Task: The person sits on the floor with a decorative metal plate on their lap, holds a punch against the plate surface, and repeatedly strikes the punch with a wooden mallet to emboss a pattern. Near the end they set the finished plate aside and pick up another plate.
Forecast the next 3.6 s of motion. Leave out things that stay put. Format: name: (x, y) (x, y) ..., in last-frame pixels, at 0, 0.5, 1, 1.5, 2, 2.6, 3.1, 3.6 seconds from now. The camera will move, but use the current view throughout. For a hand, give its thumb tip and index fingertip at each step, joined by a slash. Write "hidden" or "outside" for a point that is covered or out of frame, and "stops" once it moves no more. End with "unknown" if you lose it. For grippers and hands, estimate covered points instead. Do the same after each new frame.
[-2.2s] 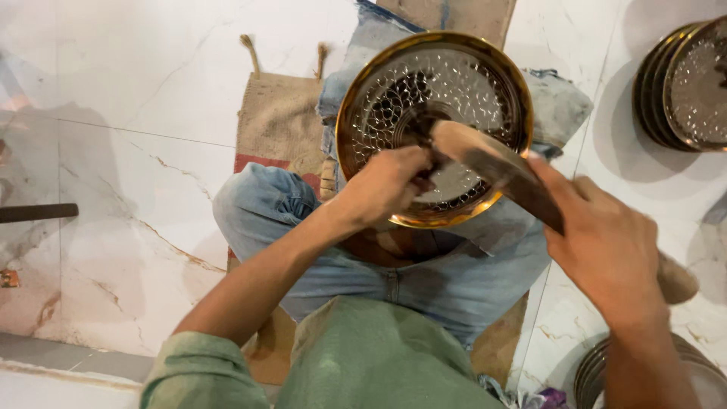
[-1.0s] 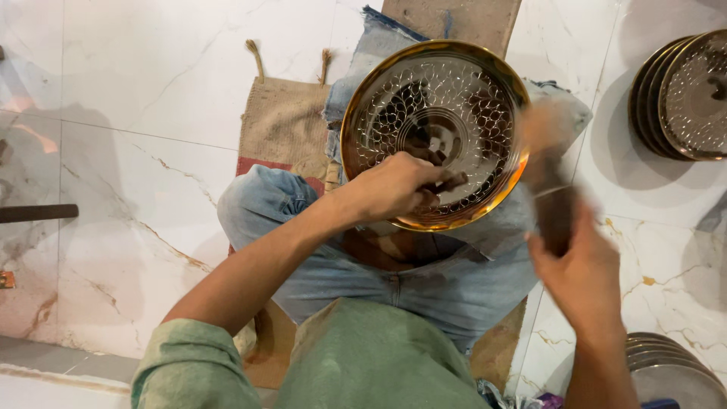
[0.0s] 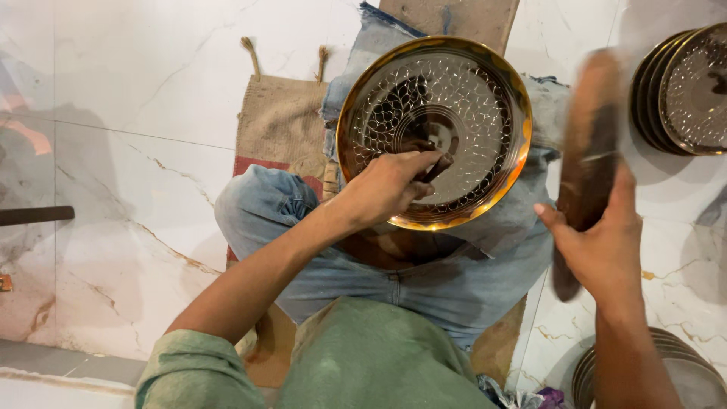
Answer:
patterned gold-rimmed metal plate: (434, 133) (434, 133) (434, 133) (434, 133) (434, 133) (434, 133) (427, 134) (511, 164)
small metal punch: (435, 168) (399, 163) (412, 163) (424, 167) (404, 165) (295, 150) (328, 161) (384, 228)
wooden mallet stick: (587, 176) (552, 180) (530, 154) (575, 153) (526, 110) (523, 274) (474, 301) (474, 301)
left hand: (428, 191)/(441, 155) (410, 178)/(402, 157) (419, 182)/(414, 160) (424, 189)/(430, 163) (418, 182)/(404, 168) (312, 151)/(312, 136) (346, 158)/(342, 153) (408, 229)/(405, 205)
right hand: (537, 205)/(604, 147) (537, 177)/(499, 119) (530, 189)/(530, 110) (541, 201)/(575, 131) (517, 164)/(529, 79) (492, 271)/(546, 244) (442, 240)/(426, 231) (530, 238)/(520, 231)

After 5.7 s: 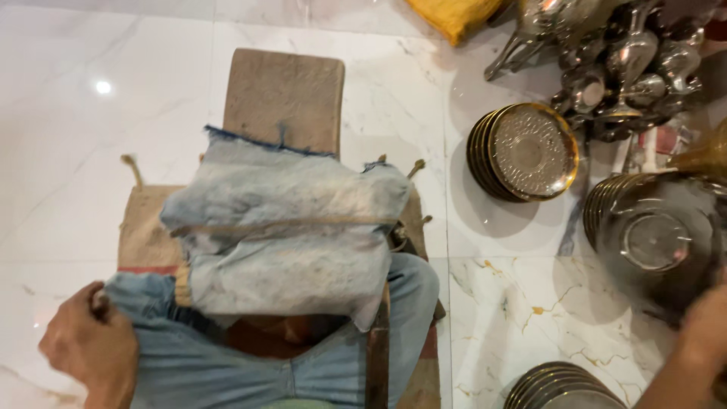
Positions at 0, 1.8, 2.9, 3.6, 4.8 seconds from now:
smooth gold-rimmed metal plate: (659, 241) (261, 243) (272, 233) stops
small metal punch: (99, 301) (182, 232) (185, 236) (189, 233) (168, 225)
blue and purple rag: hidden (248, 295) (184, 181) (206, 320) (361, 391)
left hand: (99, 298)/(103, 285) (188, 210)/(196, 206) (194, 221)/(198, 224) (198, 214)/(200, 227) (180, 208)/(181, 212)
right hand: (687, 259)/(694, 259) (358, 225)/(369, 210) (280, 192)/(260, 168) (236, 346)/(254, 286) (402, 355)/(396, 332)

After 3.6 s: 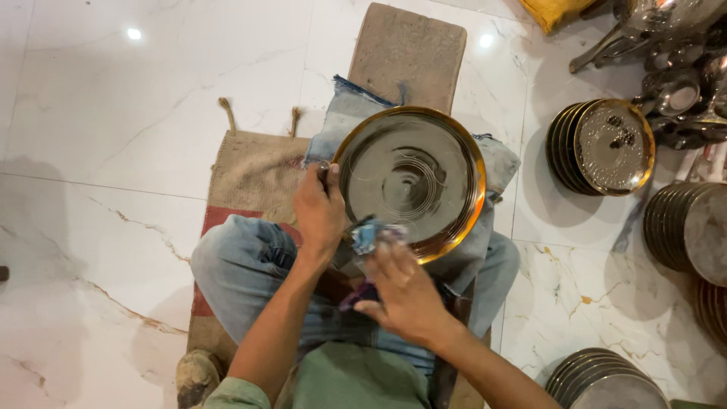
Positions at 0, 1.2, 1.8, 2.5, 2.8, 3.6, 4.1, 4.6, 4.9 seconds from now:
small metal punch: (323, 175) (305, 165) (382, 204) (435, 218) (438, 217) (366, 219) (428, 215) (367, 195) (430, 202)
wooden mallet stick: (445, 366) (445, 366) (451, 346) (526, 313) (557, 263) (468, 201) (526, 246) (478, 223) (538, 287)
blue and purple rag: (373, 250) (476, 343) (485, 372) (496, 408) stops
left hand: (337, 158)/(330, 171) (322, 149)/(315, 155) (401, 214)/(390, 198) (420, 233)/(444, 213) (424, 235)/(447, 212) (391, 220)/(373, 213) (420, 231)/(439, 208) (388, 197)/(378, 189) (423, 223)/(442, 191)
right hand: (356, 285)/(372, 233) (487, 318)/(482, 297) (430, 343)/(474, 303) (489, 325)/(522, 305) (509, 283)/(566, 254) (492, 217)/(445, 161) (524, 277)/(526, 219) (442, 244)/(489, 214) (482, 282)/(525, 268)

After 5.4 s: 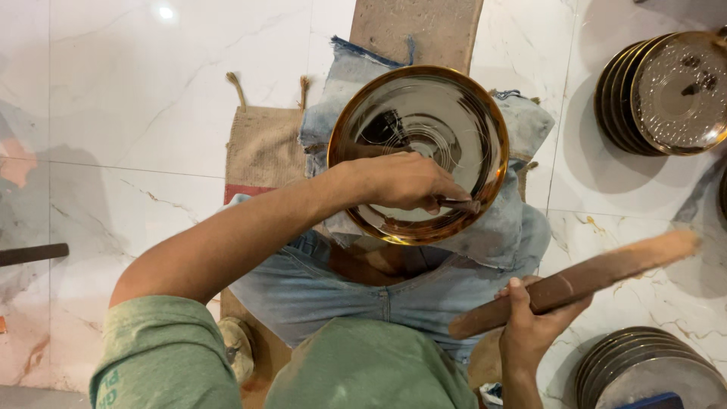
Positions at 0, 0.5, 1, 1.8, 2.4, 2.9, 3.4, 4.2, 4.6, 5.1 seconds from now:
small metal punch: (458, 204) (441, 180) (379, 183) (377, 180) (418, 177) (459, 198) (449, 191) (409, 180) (375, 189) (381, 182)
wooden mallet stick: (568, 286) (532, 217) (526, 171) (475, 159) (529, 161) (588, 250) (536, 248) (547, 212) (529, 184) (498, 125)
left hand: (433, 215)/(468, 198) (428, 199)/(450, 177) (396, 187)/(384, 181) (400, 183)/(384, 177) (426, 191)/(427, 167) (438, 209)/(460, 192) (433, 210)/(462, 185) (405, 197)/(417, 170) (393, 198)/(376, 186) (400, 191)/(385, 182)
right hand: (507, 277)/(562, 266) (526, 237)/(548, 189) (507, 171)/(431, 120) (517, 171)/(440, 124) (542, 202)/(537, 132) (510, 261)/(557, 237) (507, 266)/(564, 232) (522, 215)/(516, 147) (514, 191)/(440, 137) (492, 173)/(498, 90)

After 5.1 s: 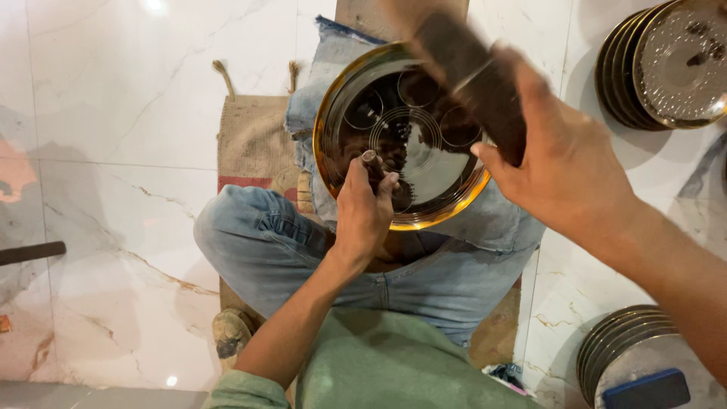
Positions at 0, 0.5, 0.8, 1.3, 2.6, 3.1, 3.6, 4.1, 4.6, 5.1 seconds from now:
small metal punch: (373, 166) (401, 169) (443, 180) (452, 172) (365, 168) (373, 172) (375, 167) (429, 162) (454, 201) (345, 101)
wooden mallet stick: (488, 97) (548, 179) (540, 208) (517, 271) (480, 147) (529, 161) (485, 141) (547, 166) (522, 263) (527, 225)
left hand: (393, 175)/(377, 165) (414, 180)/(412, 149) (431, 199)/(459, 171) (445, 187)/(475, 167) (383, 173)/(368, 171) (394, 177)/(374, 166) (396, 172)/(385, 168) (427, 180)/(430, 158) (435, 214)/(463, 195) (373, 116)/(358, 88)
right hand: (484, 149)/(486, 58) (519, 193)/(499, 118) (511, 234)/(564, 186) (483, 278)/(536, 254) (495, 161)/(417, 102) (531, 159)/(463, 108) (517, 156)/(437, 110) (552, 212)/(554, 147) (498, 265)/(548, 248) (484, 241)/(522, 216)

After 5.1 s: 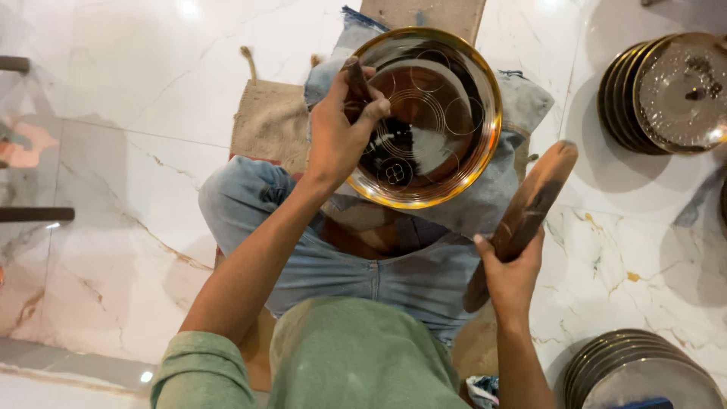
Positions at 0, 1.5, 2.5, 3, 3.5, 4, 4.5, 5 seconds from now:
small metal punch: (359, 82) (437, 12) (456, 150) (439, 137) (455, 170) (455, 153) (424, 133) (391, 129)
wooden mallet stick: (520, 225) (595, 234) (526, 241) (545, 186) (509, 224) (535, 240) (540, 156) (491, 123)
left hand: (383, 99)/(372, 71) (462, 54)/(449, 21) (430, 165)/(467, 143) (431, 159)/(447, 131) (433, 178)/(467, 160) (433, 170)/(467, 147) (421, 150)/(434, 126) (402, 144)/(390, 125)
right hand: (477, 238)/(516, 216) (541, 225)/(584, 212) (483, 261)/(545, 226) (532, 208)/(539, 150) (505, 252)/(532, 208) (492, 250)/(571, 224) (518, 185)/(550, 117) (511, 161)/(478, 79)

